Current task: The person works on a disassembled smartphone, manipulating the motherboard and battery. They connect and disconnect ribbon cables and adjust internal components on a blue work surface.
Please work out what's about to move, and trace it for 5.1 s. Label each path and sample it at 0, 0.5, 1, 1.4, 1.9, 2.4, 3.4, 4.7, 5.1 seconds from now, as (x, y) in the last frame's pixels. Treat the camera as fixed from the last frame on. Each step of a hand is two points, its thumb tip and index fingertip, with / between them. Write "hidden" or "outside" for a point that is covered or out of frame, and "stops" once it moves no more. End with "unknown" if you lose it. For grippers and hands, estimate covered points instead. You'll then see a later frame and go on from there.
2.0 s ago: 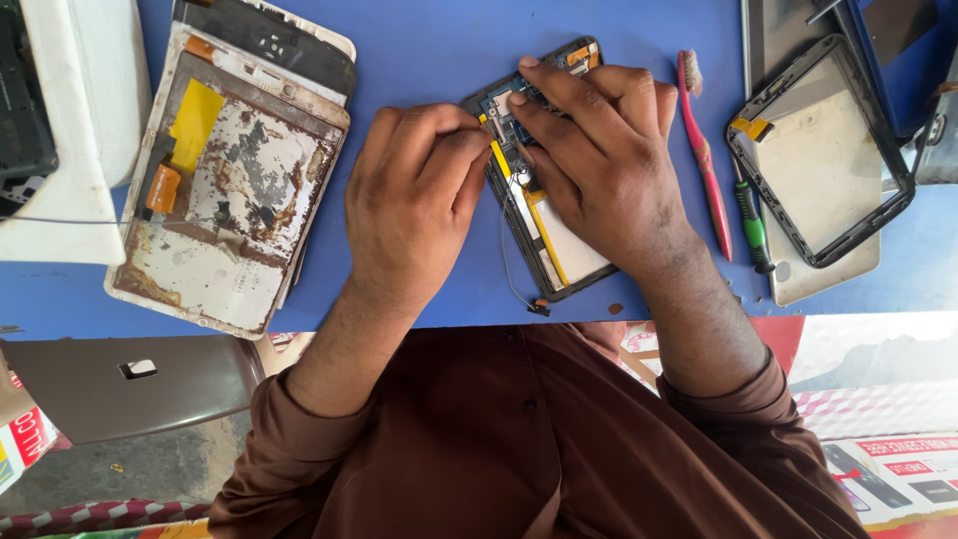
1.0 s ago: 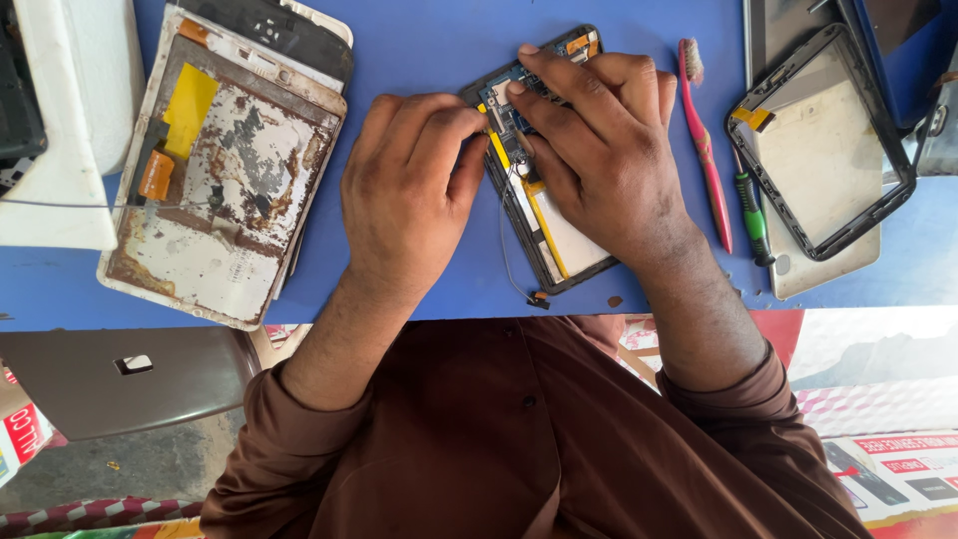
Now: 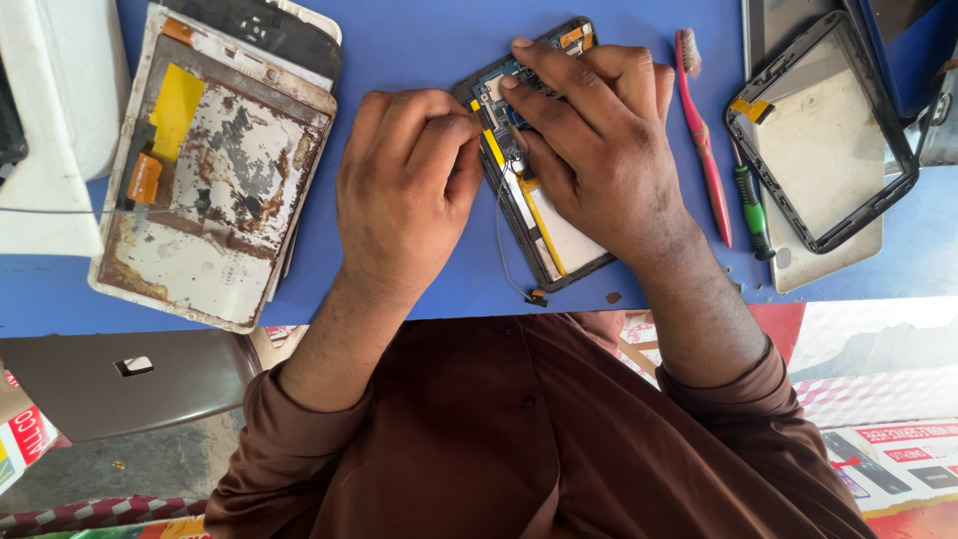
left hand: (475, 128)/(467, 127) (478, 128)/(471, 127) (481, 132)/(472, 127) (483, 132)/(474, 128) (481, 130)/(472, 95) (480, 122)/(475, 100) (473, 142)/(477, 127) (478, 145)/(456, 128) (481, 147)/(462, 129)
right hand: (521, 138)/(515, 97) (523, 138)/(514, 96) (524, 139)/(512, 99) (527, 139)/(513, 102) (548, 150)/(514, 130) (517, 130)/(497, 122) (565, 135)/(538, 111) (559, 137)/(524, 118) (552, 129)/(527, 117)

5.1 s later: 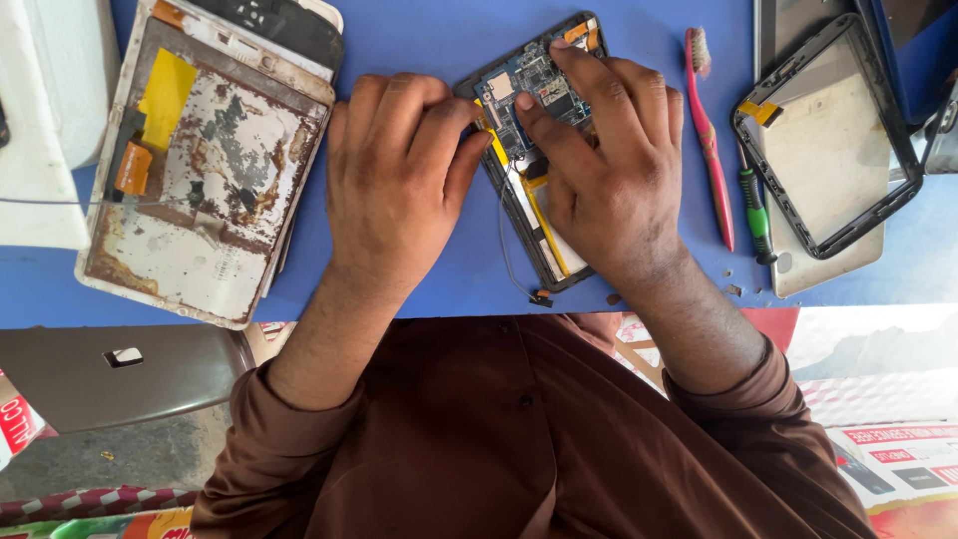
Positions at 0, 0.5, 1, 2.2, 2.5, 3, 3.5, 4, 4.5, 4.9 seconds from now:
left hand: (483, 141)/(465, 121) (487, 153)/(462, 100) (493, 162)/(471, 96) (485, 157)/(461, 108) (484, 156)/(457, 110) (473, 130)/(459, 116) (480, 132)/(464, 112) (484, 126)/(469, 117) (469, 137)/(470, 135) (474, 134)/(471, 133)
right hand: (557, 124)/(532, 111) (572, 144)/(535, 86) (508, 155)/(518, 97) (500, 134)/(497, 124) (495, 131)/(487, 111) (517, 126)/(498, 104) (514, 126)/(502, 112) (510, 129)/(501, 114) (511, 130)/(503, 117) (506, 130)/(502, 122)

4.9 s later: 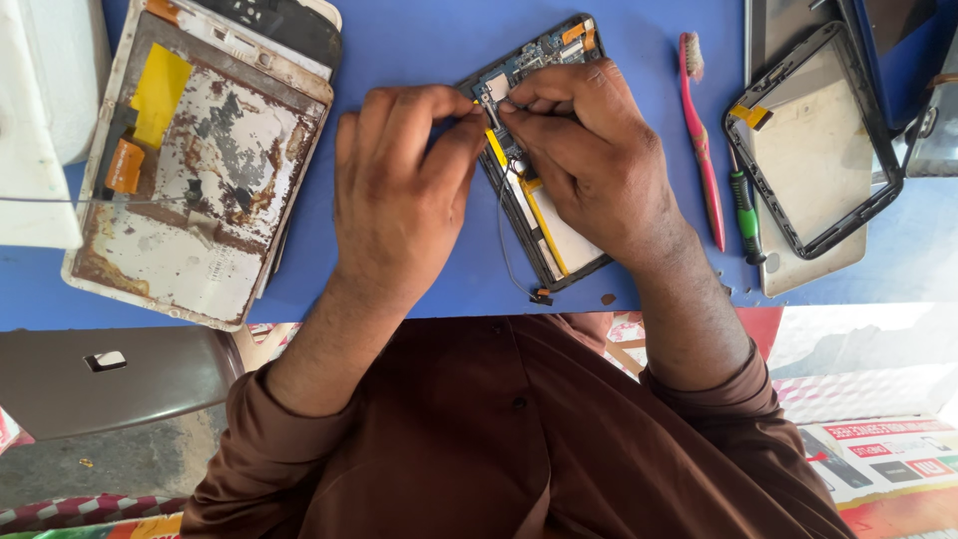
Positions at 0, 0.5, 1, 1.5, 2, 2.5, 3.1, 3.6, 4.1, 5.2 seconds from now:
left hand: (475, 132)/(472, 131) (487, 125)/(467, 134) (492, 146)/(479, 138) (481, 137)/(466, 118) (488, 126)/(466, 136) (478, 132)/(467, 147) (475, 155)/(465, 126) (479, 153)/(471, 138) (483, 141)/(466, 119) (490, 132)/(465, 133)
right hand: (507, 127)/(504, 120) (510, 130)/(504, 121) (510, 127)/(508, 119) (511, 130)/(507, 119) (509, 127)/(508, 126) (513, 130)/(508, 128) (520, 139)/(511, 121) (564, 144)/(508, 113) (568, 146)/(509, 116) (562, 138)/(507, 121)

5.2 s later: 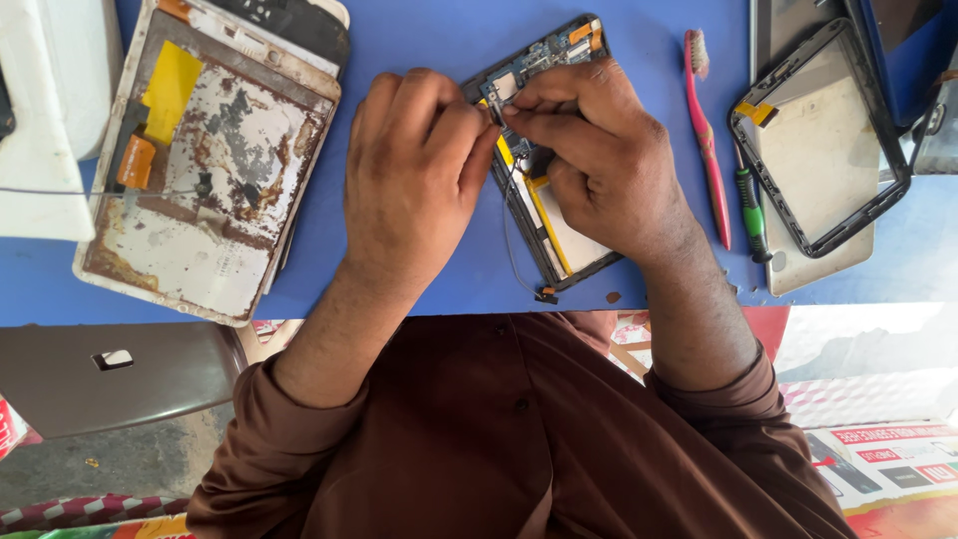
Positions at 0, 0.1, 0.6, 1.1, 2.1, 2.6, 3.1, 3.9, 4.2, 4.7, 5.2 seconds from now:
left hand: (497, 129)/(472, 130) (493, 135)/(475, 118) (496, 129)/(477, 120) (495, 131)/(475, 114) (479, 141)/(464, 111) (489, 129)/(471, 116) (494, 132)/(472, 116) (494, 131)/(469, 114) (495, 131)/(470, 114) (493, 123)/(470, 130) (493, 118)/(471, 120)
right hand: (569, 136)/(514, 118) (569, 139)/(514, 118) (566, 135)/(514, 116) (572, 140)/(515, 116) (570, 139)/(521, 127) (565, 139)/(517, 126) (564, 136)/(517, 126) (566, 137)/(516, 131) (564, 134)/(517, 127) (566, 134)/(520, 130) (541, 132)/(521, 135)

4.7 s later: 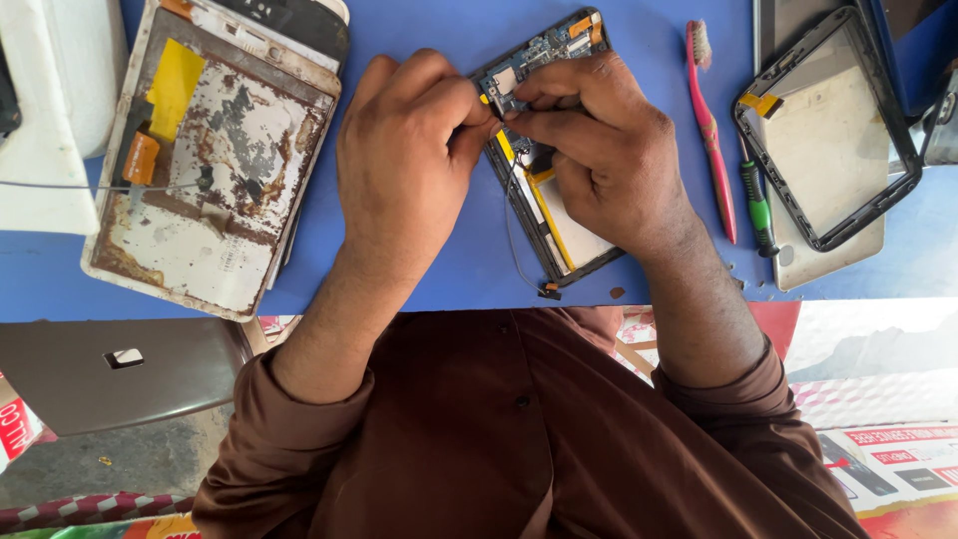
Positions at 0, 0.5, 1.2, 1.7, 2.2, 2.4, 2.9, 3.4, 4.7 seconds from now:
left hand: (492, 119)/(469, 125) (491, 114)/(469, 115) (489, 126)/(471, 133) (489, 127)/(471, 123) (487, 132)/(473, 105) (484, 133)/(471, 109) (485, 136)/(467, 108) (484, 141)/(467, 121) (479, 138)/(470, 103)
right hand: (564, 128)/(518, 124) (539, 126)/(519, 130) (557, 130)/(509, 123) (561, 133)/(502, 117) (547, 138)/(495, 122) (579, 145)/(514, 100) (535, 139)/(497, 120) (536, 135)/(506, 134) (614, 120)/(563, 62)

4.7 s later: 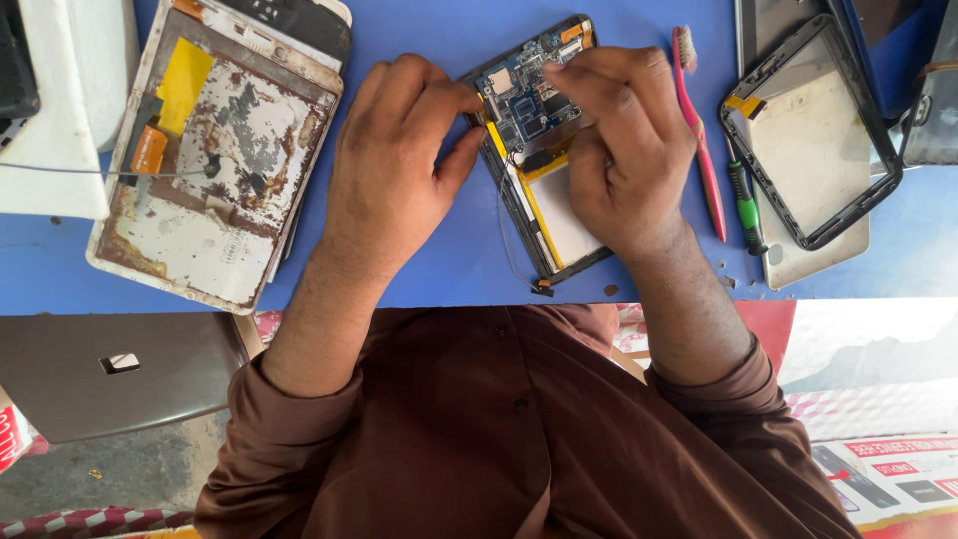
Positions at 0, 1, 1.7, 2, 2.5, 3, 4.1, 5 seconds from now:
opened smartphone with exposed motherboard and battery: (552, 150) (553, 159) (553, 159) (552, 161) (552, 165) (555, 170) (548, 182) (557, 198)
left hand: (478, 136)/(470, 101) (482, 149)/(478, 67) (478, 153)/(483, 83) (482, 152)/(484, 81) (486, 145)/(495, 83) (486, 147)/(476, 84) (478, 154)/(489, 97) (466, 164)/(462, 135)
right hand: (607, 117)/(558, 60) (514, 156)/(523, 110) (659, 91)/(642, 24) (647, 99)/(628, 29) (636, 109)/(597, 71) (623, 129)/(593, 95) (606, 235)/(638, 195) (588, 280)/(613, 240)

